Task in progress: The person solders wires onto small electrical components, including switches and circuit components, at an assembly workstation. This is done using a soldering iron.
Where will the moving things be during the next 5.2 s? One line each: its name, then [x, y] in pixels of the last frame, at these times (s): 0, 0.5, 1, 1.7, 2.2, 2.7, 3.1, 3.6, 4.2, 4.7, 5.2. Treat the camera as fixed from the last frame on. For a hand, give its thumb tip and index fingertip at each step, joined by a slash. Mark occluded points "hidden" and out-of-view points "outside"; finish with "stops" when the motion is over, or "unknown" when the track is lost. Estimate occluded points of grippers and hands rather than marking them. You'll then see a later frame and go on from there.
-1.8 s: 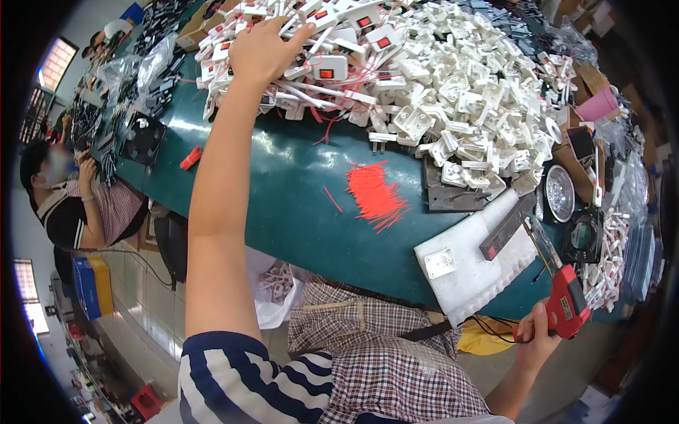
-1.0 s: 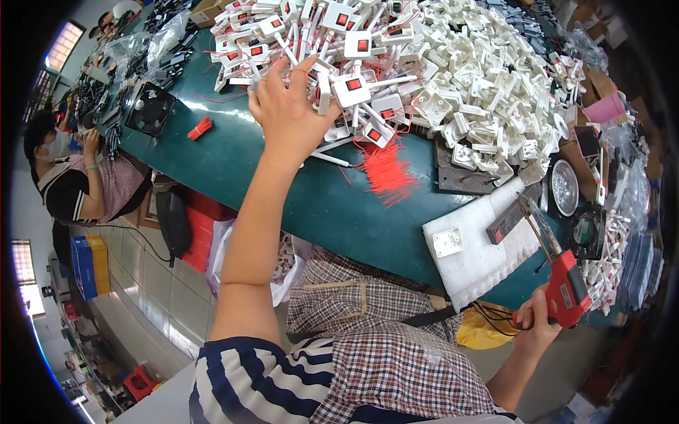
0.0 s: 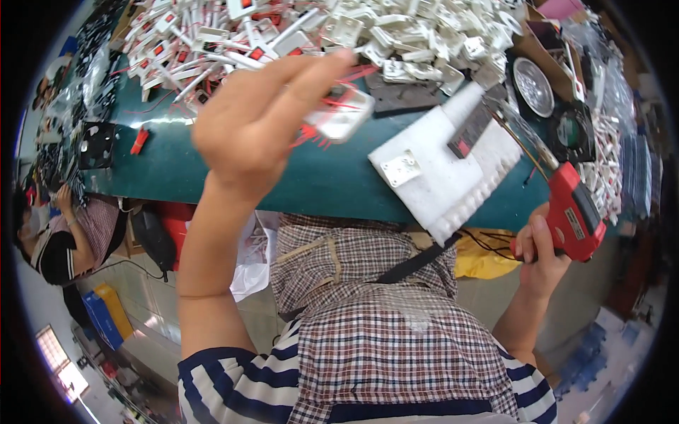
red soldering gun: [571, 206] [540, 157] [537, 152] [540, 172] [636, 131] [651, 143] [597, 96] [599, 129] [595, 189] [541, 246] [530, 245]
white switch housing with stem: [339, 111] [457, 121] [438, 139] [432, 144] [430, 143] [429, 143] [430, 147] [429, 146] [420, 140] [425, 139] [428, 139]
loose thin red wires: hidden [439, 216] [439, 216] [460, 213] [506, 180] [544, 150] [568, 129] hidden hidden hidden hidden
left hand: [305, 91]/[346, 52] [446, 133]/[479, 110] [423, 140]/[454, 116] [382, 137]/[416, 119] [421, 161]/[427, 148] [421, 154]/[423, 146] [423, 145]/[423, 136] [424, 148]/[422, 143] [412, 148]/[411, 139] [417, 144]/[420, 135] [418, 143]/[418, 136]
right hand: [537, 216]/[539, 209] [471, 177]/[504, 147] [474, 162]/[504, 142] [478, 185]/[510, 169] [612, 117]/[638, 113] [630, 129]/[653, 132] [579, 106]/[599, 90] [571, 75]/[592, 64] [544, 199]/[558, 175] [497, 264]/[510, 237] [486, 262]/[497, 241]

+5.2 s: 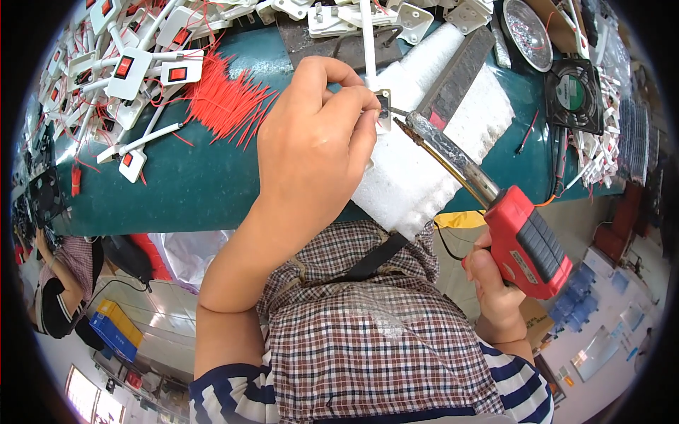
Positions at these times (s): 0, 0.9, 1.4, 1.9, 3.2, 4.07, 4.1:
red soldering gun: [522, 235] [527, 239] [523, 236] [529, 242] [543, 235] [537, 241] [537, 242]
left hand: [366, 114]/[365, 105] [370, 116]/[367, 112] [371, 117]/[368, 113] [371, 116]/[368, 114] [244, 98]/[232, 99] [344, 123]/[341, 118] [355, 126]/[352, 121]
right hand: [468, 255]/[482, 227] [471, 255]/[480, 234] [471, 254]/[481, 233] [478, 256]/[488, 231] [492, 247]/[499, 239] [483, 256]/[495, 236] [483, 256]/[495, 235]

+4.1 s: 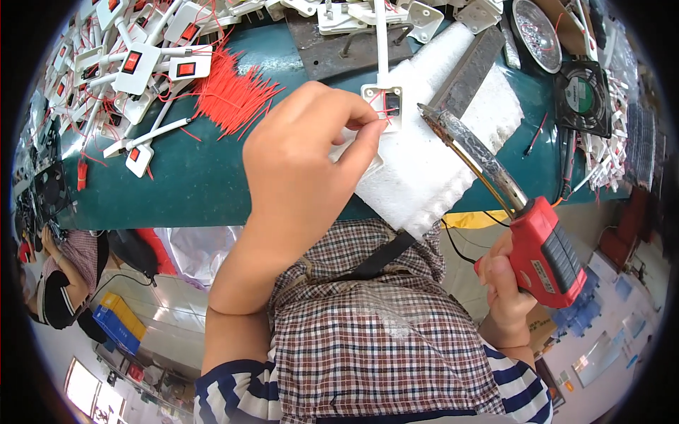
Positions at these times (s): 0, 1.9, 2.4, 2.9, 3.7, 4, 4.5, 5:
red soldering gun: [544, 244] [530, 239] [554, 243] [566, 238] [603, 218] [573, 148] [540, 128] [493, 151]
white switch housing with stem: [383, 105] [388, 102] [388, 104] [386, 104] [449, 96] [435, 116] [418, 133] [362, 171]
short red wire: [382, 119] [390, 117] [390, 119] [378, 116] [462, 140] [437, 171] [401, 207] [369, 238]
left hand: [366, 123]/[363, 119] [375, 120]/[376, 111] [379, 127]/[377, 115] [363, 102]/[387, 86] [447, 129]/[461, 81] [445, 154]/[434, 85] [416, 180]/[425, 105] [383, 193]/[364, 160]
right hand: [490, 257]/[503, 236] [478, 255]/[490, 248] [499, 250]/[506, 244] [516, 244]/[521, 234] [532, 198]/[563, 171] [476, 157]/[514, 113] [432, 157]/[484, 107] [397, 198]/[435, 141]

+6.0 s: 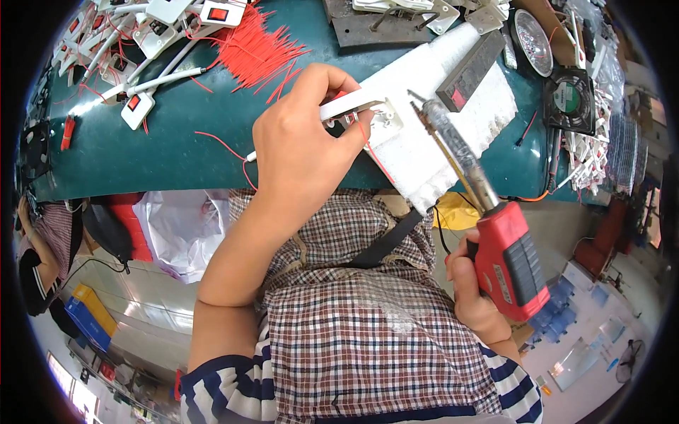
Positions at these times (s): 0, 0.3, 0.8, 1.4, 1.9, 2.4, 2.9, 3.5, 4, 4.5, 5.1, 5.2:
red soldering gun: [507, 252] [489, 249] [484, 248] [491, 254] [486, 250] [539, 233] [529, 175] [501, 122] [557, 236] [524, 231] stops
white switch housing with stem: [346, 105] [351, 106] [357, 106] [364, 107] [363, 110] [364, 106] [359, 102] [343, 115] [352, 119] [357, 121] [368, 123] [368, 123]
short red wire: [380, 163] [383, 158] [387, 154] [392, 157] [391, 158] [390, 155] [394, 144] [394, 134] [385, 127] [387, 128] hidden hidden
left hand: [365, 115]/[347, 94] [368, 114]/[351, 96] [368, 115]/[351, 97] [372, 116]/[356, 99] [372, 116]/[358, 99] [370, 116]/[355, 96] [368, 118]/[363, 94] [377, 139]/[364, 136] [373, 136]/[364, 141] [378, 137]/[369, 140] [383, 140]/[376, 141] [383, 141]/[376, 142]
right hand: [445, 262]/[454, 240] [438, 263]/[444, 247] [435, 259]/[440, 245] [434, 269]/[443, 251] [431, 264]/[441, 249] [424, 231]/[467, 196] [414, 169]/[451, 146] [426, 146]/[452, 117] [504, 246]/[520, 213] [491, 243]/[498, 228] [494, 245]/[503, 220] [493, 247]/[506, 221]

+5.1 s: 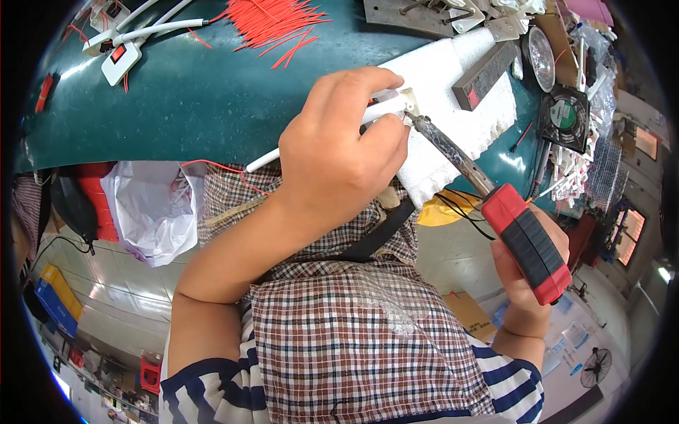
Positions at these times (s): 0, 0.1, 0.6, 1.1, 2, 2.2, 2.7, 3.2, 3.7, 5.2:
red soldering gun: [521, 233] [520, 234] [569, 238] [591, 67] [501, 131] [432, 122] [399, 108] [459, 106] [439, 79] [631, 88]
white switch housing with stem: [381, 107] [380, 108] [377, 105] [362, 103] [209, 113] [119, 203] hidden hidden hidden hidden
white square plug base: [407, 104] [407, 104] [407, 104] [398, 105] [273, 101] [137, 186] hidden hidden hidden hidden
white square plug base: hidden hidden hidden hidden [455, 136] [446, 131] [422, 118] [399, 108] [391, 102] hidden
white switch housing with stem: [98, 42] [98, 42] [98, 42] [98, 42] [98, 42] [98, 42] [98, 42] [104, 43] [60, 80] [505, 170]
short red wire: hidden hidden hidden [389, 101] [242, 121] [129, 202] hidden hidden hidden hidden
left hand: [392, 127]/[389, 127] [392, 128]/[389, 128] [393, 127]/[389, 127] [386, 128]/[381, 125] [262, 135]/[225, 79] [151, 198]/[126, 162] [161, 91]/[155, 80] [109, 51]/[106, 31] [62, 85]/[56, 77] [435, 175]/[424, 121]
right hand: [492, 247]/[502, 222] [491, 248]/[504, 224] [526, 240]/[537, 223] [537, 54]/[568, 55] [444, 133]/[492, 107] [415, 135]/[461, 104] [385, 125]/[417, 95] [412, 127]/[446, 95] [396, 121]/[433, 68] [592, 49]/[596, 53]

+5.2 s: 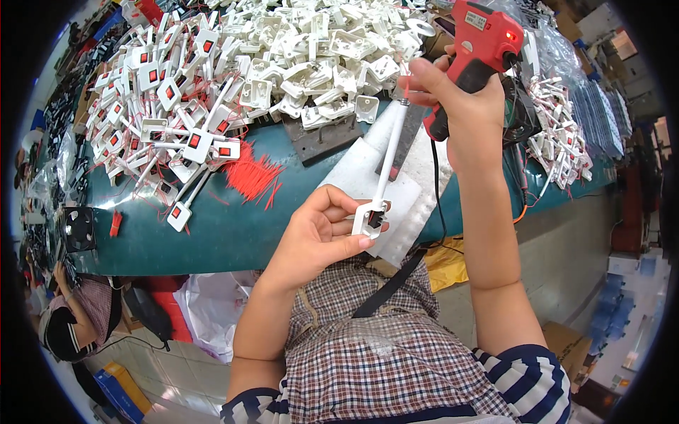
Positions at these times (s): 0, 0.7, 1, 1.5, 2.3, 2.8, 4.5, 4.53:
red soldering gun: [481, 42] [486, 52] [486, 51] [478, 54] [474, 59] [488, 76] [488, 129] [475, 141]
white switch housing with stem: [369, 219] [362, 228] [359, 234] [358, 238] [360, 234] [359, 234] [349, 204] [348, 203]
left hand: [368, 240]/[349, 209] [363, 245]/[348, 211] [357, 249]/[349, 215] [357, 253]/[349, 219] [357, 250]/[353, 216] [357, 248]/[351, 215] [364, 224]/[342, 194] [364, 222]/[341, 193]
right hand: [418, 64]/[438, 54] [423, 75]/[437, 55] [425, 78]/[438, 52] [423, 88]/[434, 58] [422, 94]/[435, 63] [429, 96]/[454, 72] [398, 162]/[434, 128] [380, 186]/[417, 146]

